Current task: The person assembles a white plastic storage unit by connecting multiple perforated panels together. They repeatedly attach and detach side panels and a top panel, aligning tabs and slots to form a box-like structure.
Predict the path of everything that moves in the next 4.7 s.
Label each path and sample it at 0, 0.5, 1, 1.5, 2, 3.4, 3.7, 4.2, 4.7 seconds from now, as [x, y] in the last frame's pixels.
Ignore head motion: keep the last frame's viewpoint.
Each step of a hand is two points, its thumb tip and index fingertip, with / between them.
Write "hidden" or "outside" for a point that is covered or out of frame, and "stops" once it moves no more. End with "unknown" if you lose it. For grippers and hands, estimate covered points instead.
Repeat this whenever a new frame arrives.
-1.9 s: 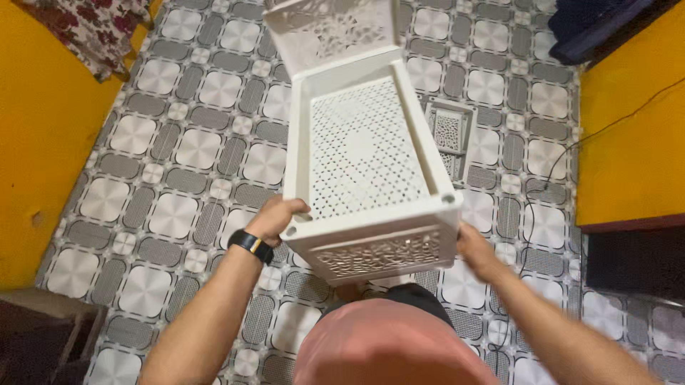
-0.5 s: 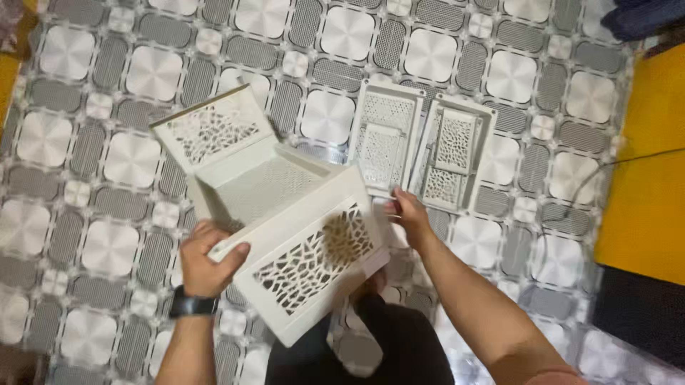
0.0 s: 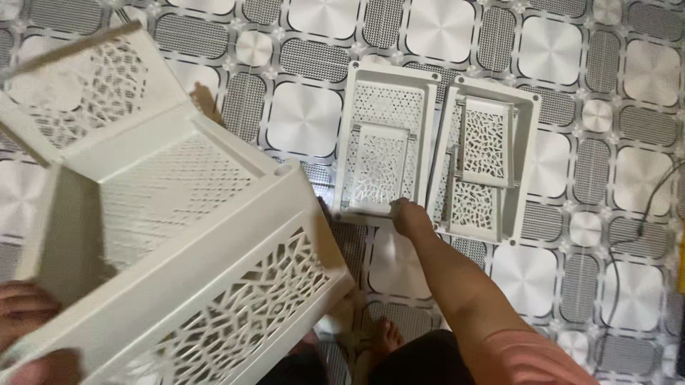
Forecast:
white plastic storage rack: [177, 230] [146, 185] [188, 232] outside outside outside outside outside outside
white lattice side panel with pegs: [380, 168] [401, 172] [471, 153] outside outside hidden hidden hidden hidden
left hand: [107, 315]/[99, 303] [61, 292]/[59, 276] [70, 312]/[74, 282] outside outside outside outside outside outside
right hand: [395, 211]/[401, 205] [416, 207]/[417, 201] [466, 209]/[466, 193] [573, 356]/[529, 318] outside outside unknown

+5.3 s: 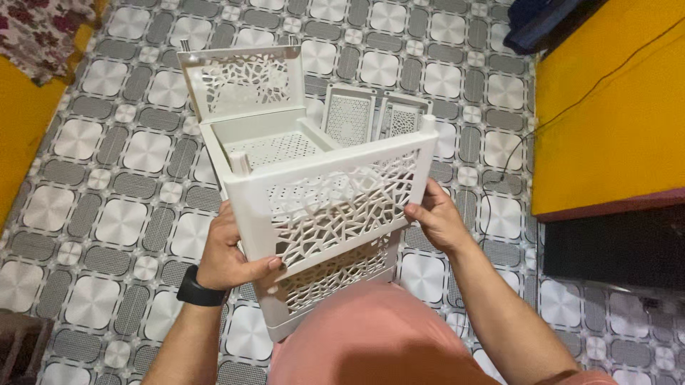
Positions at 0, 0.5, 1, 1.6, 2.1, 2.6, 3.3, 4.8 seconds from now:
white plastic storage rack: [305, 203] [304, 198] [291, 194] [311, 222] [317, 239] [318, 236] [319, 235] [323, 236]
white lattice side panel with pegs: [337, 203] [355, 206] [469, 179] [392, 110] [338, 133] [338, 141] [333, 164] [324, 157]
left hand: [278, 261]/[270, 233] [267, 275]/[272, 225] [247, 278]/[281, 231] [214, 231]/[268, 181] [196, 218]/[266, 184] [219, 198]/[263, 205] [217, 216]/[257, 215] [256, 225]/[259, 214]
right hand: [407, 207]/[406, 178] [425, 211]/[426, 181] [507, 205]/[505, 174] [446, 162]/[426, 140] [406, 165]/[396, 144] [410, 168]/[402, 144] [413, 179]/[406, 153] [416, 172]/[399, 147]

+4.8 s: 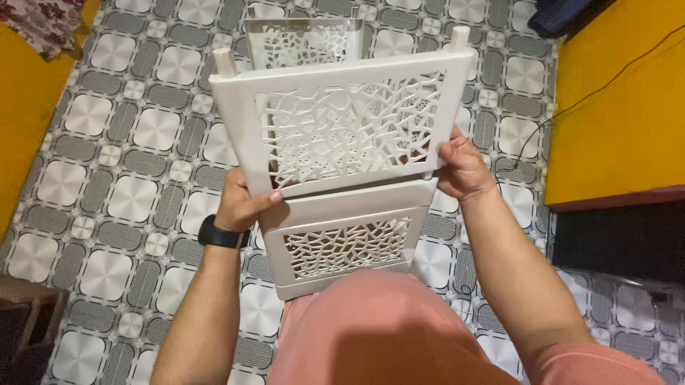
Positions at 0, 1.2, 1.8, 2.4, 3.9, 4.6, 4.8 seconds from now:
white plastic storage rack: [342, 209] [330, 200] [328, 195] [335, 191] [328, 187] [337, 201] [337, 201]
white lattice side panel with pegs: [348, 126] [333, 113] [361, 111] [351, 81] [333, 74] [360, 105] [359, 104]
left hand: [275, 194]/[278, 183] [261, 179]/[265, 171] [238, 190]/[267, 165] [281, 191]/[274, 144] [201, 179]/[254, 159] [200, 176]/[270, 142] [206, 170]/[277, 156]
right hand: [443, 146]/[426, 119] [430, 126]/[410, 107] [434, 101]/[438, 85] [432, 43]/[430, 39] [432, 79]/[431, 48] [448, 115]/[435, 86] [445, 115]/[430, 85]

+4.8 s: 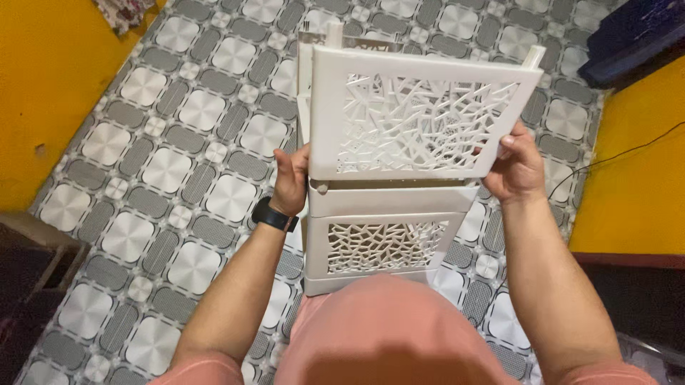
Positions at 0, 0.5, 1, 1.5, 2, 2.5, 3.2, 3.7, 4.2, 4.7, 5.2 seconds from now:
white lattice side panel with pegs: [420, 120] [415, 122] [403, 129] [397, 123] [394, 125] [398, 126] [394, 130] [393, 136] [409, 141] [407, 150] [407, 146]
left hand: [274, 155]/[334, 154] [279, 152]/[330, 154] [330, 171]/[329, 174] [326, 164]/[325, 150] [343, 148]/[330, 147] [345, 152]/[336, 145] [340, 86]/[324, 99] [336, 95]/[325, 96] [349, 178]/[341, 165] [349, 185]/[341, 163] [350, 185]/[341, 157]
right hand: [502, 142]/[490, 113] [497, 140]/[485, 116] [488, 143]/[474, 120] [475, 136]/[457, 134] [501, 96]/[499, 102] [353, 107]/[370, 81] [512, 38]/[499, 49] [503, 121]/[472, 117] [514, 115]/[500, 123] [383, 62]/[396, 58] [367, 66]/[374, 67]

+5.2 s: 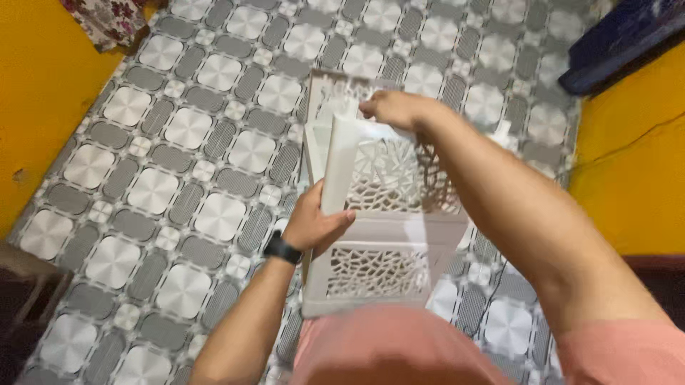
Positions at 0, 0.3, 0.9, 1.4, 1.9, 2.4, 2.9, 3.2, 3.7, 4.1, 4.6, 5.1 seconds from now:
white plastic storage rack: [380, 232] [378, 231] [386, 231] [386, 228] [392, 227] [391, 228] [395, 224] [378, 220] [371, 222] [371, 212] [373, 217] [367, 221]
white lattice side panel with pegs: [407, 173] [405, 173] [401, 166] [412, 171] [418, 174] [411, 172] [411, 167] [394, 162] [349, 157] [361, 146] [358, 154] [358, 157]
left hand: [352, 214]/[341, 184] [351, 212]/[342, 185] [348, 204]/[337, 181] [363, 206]/[346, 179] [367, 207]/[356, 180] [389, 98]/[375, 103] [360, 103]/[346, 105] [337, 100]/[326, 100] [449, 134]/[410, 113] [455, 125]/[416, 112] [446, 127]/[410, 117] [453, 133]/[419, 114]
right hand: [364, 96]/[370, 96] [385, 78]/[386, 85] [496, 127]/[484, 133] [497, 129]/[501, 134] [410, 115]/[410, 123] [405, 117]/[409, 123] [526, 109]/[519, 119] [472, 160]/[456, 158] [440, 149]/[426, 148] [414, 245]/[409, 233] [414, 245]/[402, 248] [398, 296]/[401, 275]

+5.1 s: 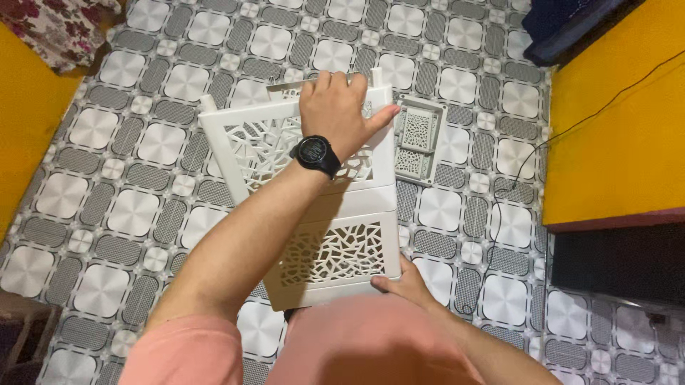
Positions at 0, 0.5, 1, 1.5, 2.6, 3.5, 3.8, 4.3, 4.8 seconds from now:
white plastic storage rack: [330, 211] [328, 209] [334, 212] [339, 212] [350, 220] [345, 217] [353, 224] [337, 228] [342, 222]
white lattice side panel with pegs: [303, 148] [295, 145] [304, 145] [349, 140] [387, 160] [390, 150] [379, 161] [346, 167] [348, 161]
left hand: [396, 110]/[359, 94] [385, 104]/[349, 90] [382, 88]/[362, 92] [296, 177]/[266, 161] [336, 209]/[331, 186] [339, 192]/[332, 174] [328, 202]/[321, 193] [291, 128]/[253, 99] [276, 110]/[272, 114]
right hand: [375, 280]/[378, 259] [374, 272]/[377, 261] [410, 94]/[379, 105] [451, 120]/[420, 118] [314, 122]/[322, 93] [300, 171]/[308, 166] [363, 98]/[374, 95] [364, 111]/[373, 128] [441, 125]/[424, 122]

